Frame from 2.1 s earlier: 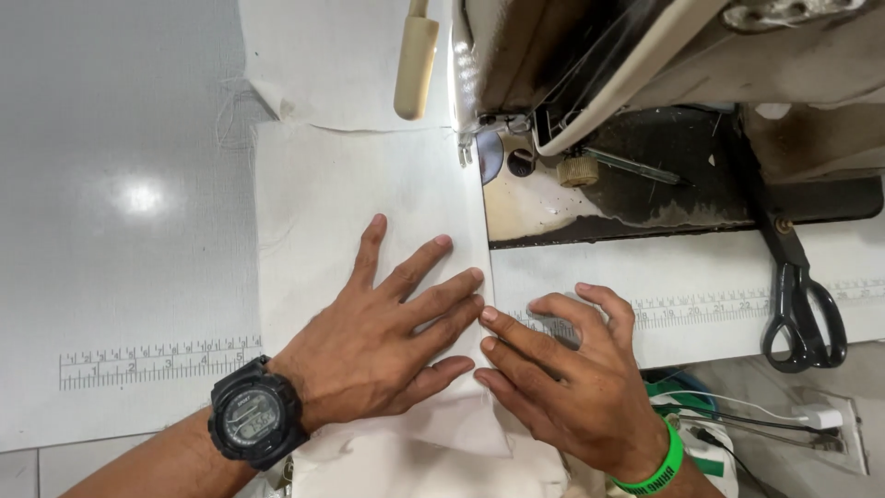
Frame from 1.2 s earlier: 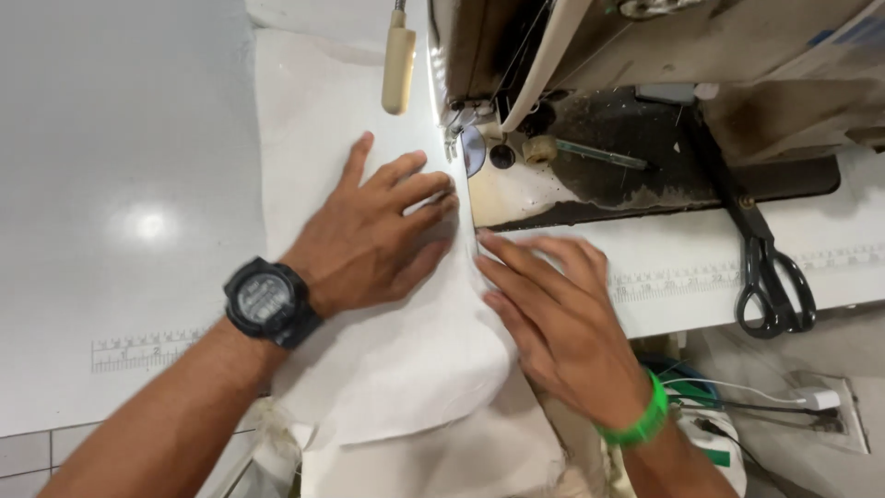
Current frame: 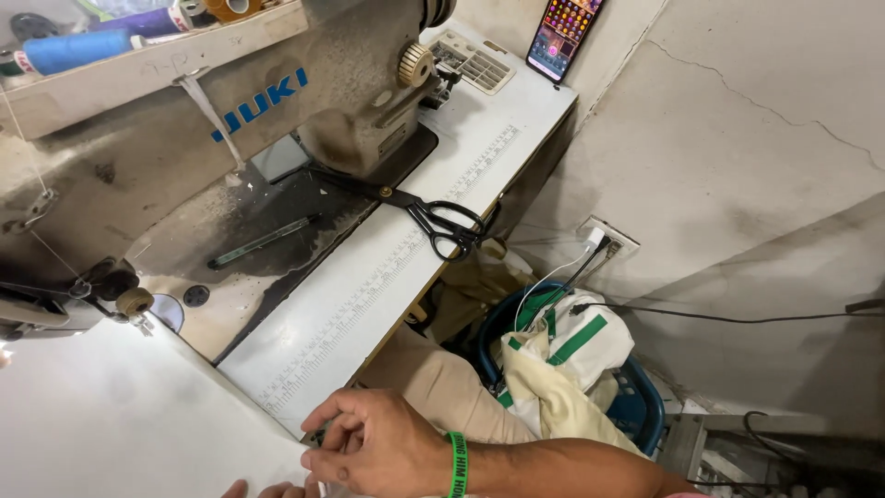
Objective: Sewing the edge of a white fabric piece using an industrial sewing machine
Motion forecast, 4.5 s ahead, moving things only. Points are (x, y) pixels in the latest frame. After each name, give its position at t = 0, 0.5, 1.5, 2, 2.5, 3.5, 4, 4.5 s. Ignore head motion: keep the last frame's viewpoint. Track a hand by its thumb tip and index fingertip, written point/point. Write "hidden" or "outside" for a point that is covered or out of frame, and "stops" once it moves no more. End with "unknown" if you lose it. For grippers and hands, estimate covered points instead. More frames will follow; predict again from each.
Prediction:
white fabric piece: (118, 422) (128, 461) (110, 453) (112, 436) (113, 426) (105, 449) (104, 442) (103, 440)
left hand: (315, 454)/(316, 458) (307, 497)/(310, 464) (248, 446)/(255, 418) (223, 419)/(255, 397) (231, 420)/(250, 419) (246, 421)/(247, 410) (213, 408)/(215, 376) (194, 389)/(203, 392)
right hand: (302, 459)/(308, 434) (319, 444)/(320, 430) (306, 458)/(312, 426) (307, 462)/(313, 428) (311, 467)/(314, 433) (296, 463)/(281, 452) stops

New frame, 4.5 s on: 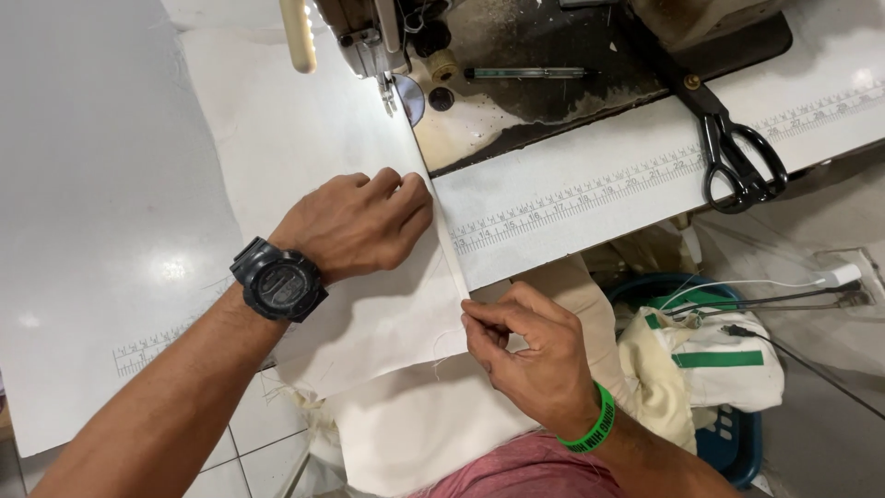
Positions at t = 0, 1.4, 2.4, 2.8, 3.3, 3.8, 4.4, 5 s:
white fabric piece: (329, 196) (351, 189) (348, 149) (324, 191) (314, 188) (313, 174) (316, 160) (355, 142)
left hand: (403, 194)/(407, 202) (442, 237)/(433, 187) (367, 269)/(388, 209) (424, 250)/(420, 193) (422, 243)/(413, 196) (415, 222)/(406, 169) (401, 201)/(402, 163) (400, 316)/(435, 222)
right hand: (467, 317)/(461, 303) (468, 318)/(462, 308) (445, 234)/(440, 231) (425, 244)/(424, 223) (426, 240)/(418, 219) (423, 212)/(413, 197) (477, 306)/(491, 281) (469, 261)/(486, 301)

